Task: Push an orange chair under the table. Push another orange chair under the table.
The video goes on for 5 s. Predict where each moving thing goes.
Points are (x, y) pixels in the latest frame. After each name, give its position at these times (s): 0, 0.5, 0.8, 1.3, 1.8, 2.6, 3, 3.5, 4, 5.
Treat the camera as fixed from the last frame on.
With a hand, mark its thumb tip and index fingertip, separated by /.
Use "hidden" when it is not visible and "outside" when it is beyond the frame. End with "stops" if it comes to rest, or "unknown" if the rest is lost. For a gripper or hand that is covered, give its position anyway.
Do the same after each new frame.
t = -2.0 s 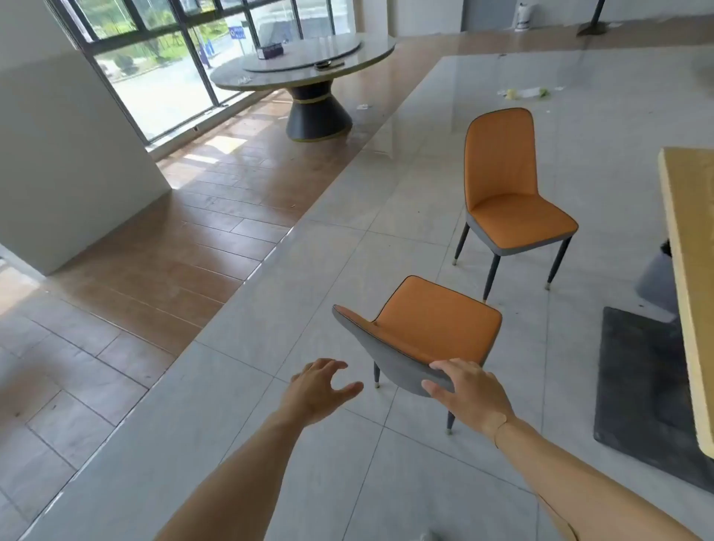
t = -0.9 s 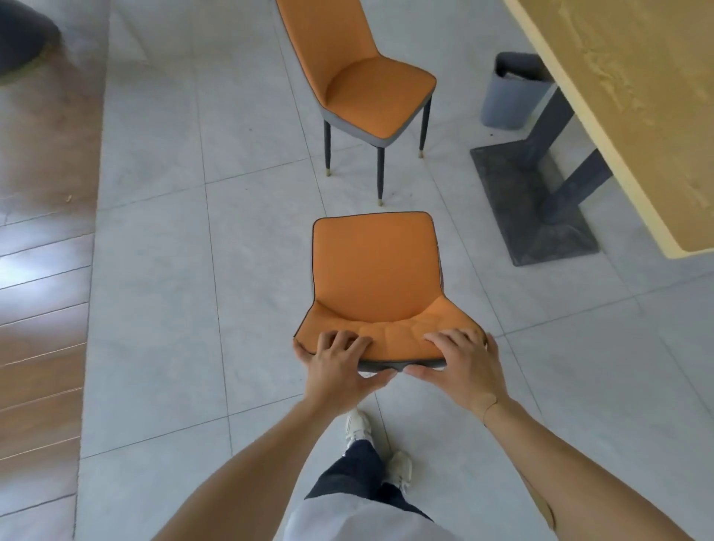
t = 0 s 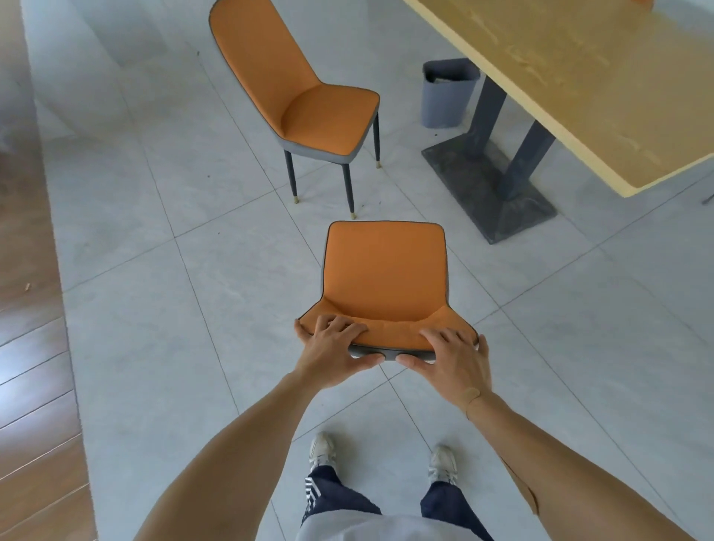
orange chair with grey back: (385, 294) (377, 281) (379, 258) (395, 212) (393, 180) (413, 166) (436, 160) (442, 161) (422, 150) (422, 150)
left hand: (382, 355)/(367, 330) (343, 323)/(343, 302) (336, 288)/(341, 272) (346, 219)/(350, 203) (336, 167)/(343, 158) (362, 138)/(372, 136) (388, 122)/(395, 119) (391, 115)/(398, 106) (332, 76)/(336, 75) (121, 25)/(128, 31)
right hand: (400, 354)/(418, 335) (359, 329)/(386, 325) (351, 295)/(379, 297) (357, 221)/(381, 229) (342, 175)/(367, 185) (370, 144)/(390, 157) (395, 132)/(415, 139) (400, 126)/(420, 133) (351, 87)/(366, 86) (148, 9)/(160, 12)

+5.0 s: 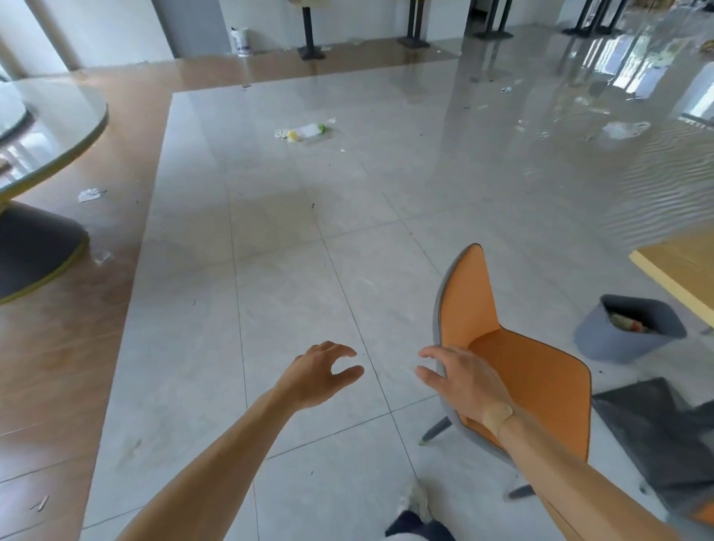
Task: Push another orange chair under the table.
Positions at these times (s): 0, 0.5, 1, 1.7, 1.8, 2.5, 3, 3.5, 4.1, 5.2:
orange chair with grey back: (508, 368) (508, 368) (508, 368) (493, 362) (491, 362) (495, 364) (510, 377) (547, 377) (576, 390) (620, 397)
left hand: (360, 368)/(355, 355) (406, 281)/(401, 278) (451, 261)/(459, 256) (458, 263)/(474, 271) (458, 261)/(474, 273) (457, 269)/(477, 283) (471, 289)/(489, 298) (521, 328)/(522, 319) (571, 356)/(562, 343) (630, 368)/(612, 357)
right hand: (419, 366)/(421, 353) (443, 282)/(445, 283) (465, 271)/(473, 277) (446, 278)/(461, 297) (446, 276)/(459, 300) (452, 278)/(458, 307) (470, 301)/(479, 331) (530, 336)/(545, 363) (588, 367)/(603, 389) (643, 387)/(668, 405)

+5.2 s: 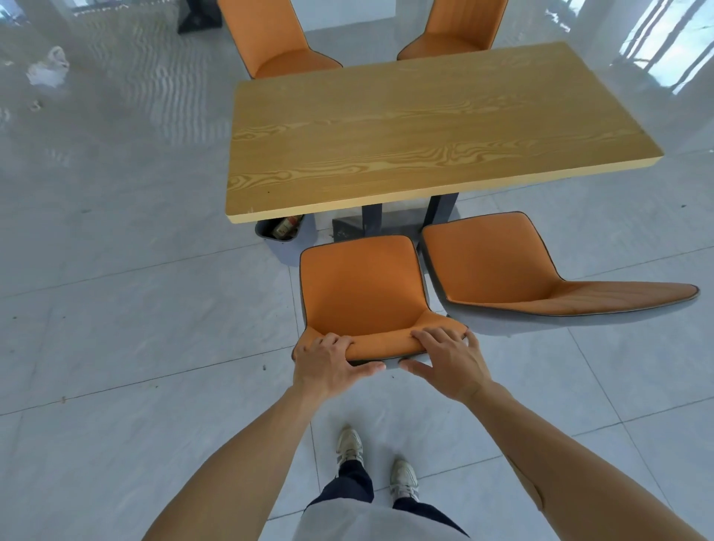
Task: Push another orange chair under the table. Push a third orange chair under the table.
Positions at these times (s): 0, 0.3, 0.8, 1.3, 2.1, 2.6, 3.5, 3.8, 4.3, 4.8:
left hand: (382, 361)/(353, 341) (361, 367)/(340, 346) (232, 406)/(224, 391) outside outside outside outside outside outside outside
right hand: (402, 359)/(413, 333) (408, 365)/(415, 340) (294, 381)/(300, 366) (34, 364)/(57, 342) (17, 175)/(33, 171) (31, 102)/(47, 103) outside outside outside outside

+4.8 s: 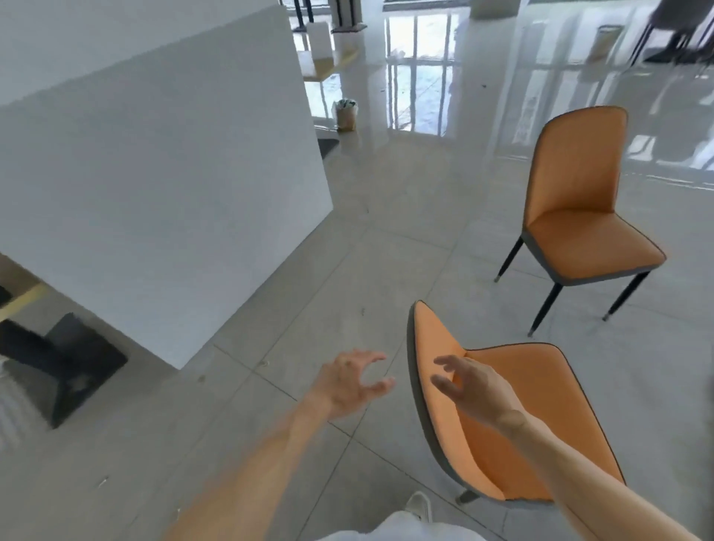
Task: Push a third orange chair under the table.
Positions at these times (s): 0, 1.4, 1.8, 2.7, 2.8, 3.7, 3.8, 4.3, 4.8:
orange chair with grey back: (491, 413) (487, 411) (501, 409) (577, 413) (585, 412) (660, 417) (673, 420) (702, 427) outside
left hand: (392, 376)/(382, 354) (413, 361)/(432, 348) (430, 353)/(449, 341) (531, 339)/(550, 334) (539, 335)/(558, 330) (645, 312)/(663, 315) (658, 310)/(676, 315) (693, 301)/(713, 310) outside
right hand: (432, 375)/(433, 360) (412, 365)/(442, 394) (430, 358)/(460, 386) (534, 342)/(561, 376) (541, 339)/(568, 373) (652, 317)/(677, 360) (660, 320)/(689, 359) (694, 315)/outside outside

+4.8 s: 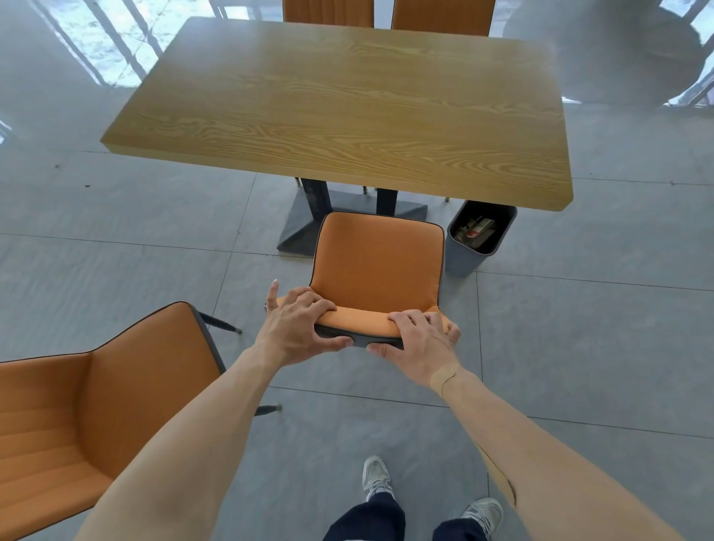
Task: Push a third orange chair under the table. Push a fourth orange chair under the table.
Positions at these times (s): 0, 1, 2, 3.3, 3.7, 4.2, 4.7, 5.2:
orange chair with grey back: (375, 286) (352, 290) stops
orange chair with ribbed backrest: (95, 413) (95, 413) (95, 413) (95, 413) (95, 413) (73, 417) (49, 426) (40, 418)
left hand: (351, 338)/(336, 309) (314, 448)/(282, 419) outside outside outside outside outside outside
right hand: (370, 339)/(390, 315) (383, 418)/(380, 384) outside outside outside outside outside outside

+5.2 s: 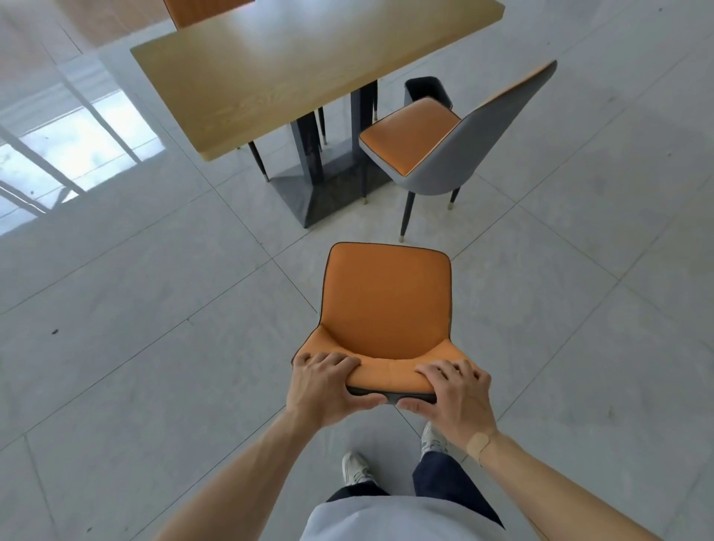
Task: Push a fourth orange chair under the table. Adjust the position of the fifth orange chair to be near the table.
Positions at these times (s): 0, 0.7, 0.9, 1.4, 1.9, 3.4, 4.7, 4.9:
orange chair with ribbed backrest: (386, 329) (389, 264) (389, 243) (376, 198) (359, 159) (302, 163) hidden hidden
left hand: (384, 396)/(358, 365) (418, 293)/(382, 291) (423, 262)/(386, 266) (411, 209)/(377, 221) (395, 170)/(366, 187) (181, 265)/(178, 276) outside outside
right hand: (399, 398)/(420, 378) (432, 289)/(428, 274) (434, 259)/(428, 248) (421, 203)/(413, 199) (404, 161)/(398, 163) (220, 226)/(219, 228) (24, 48)/(31, 51) (3, 29)/(13, 33)

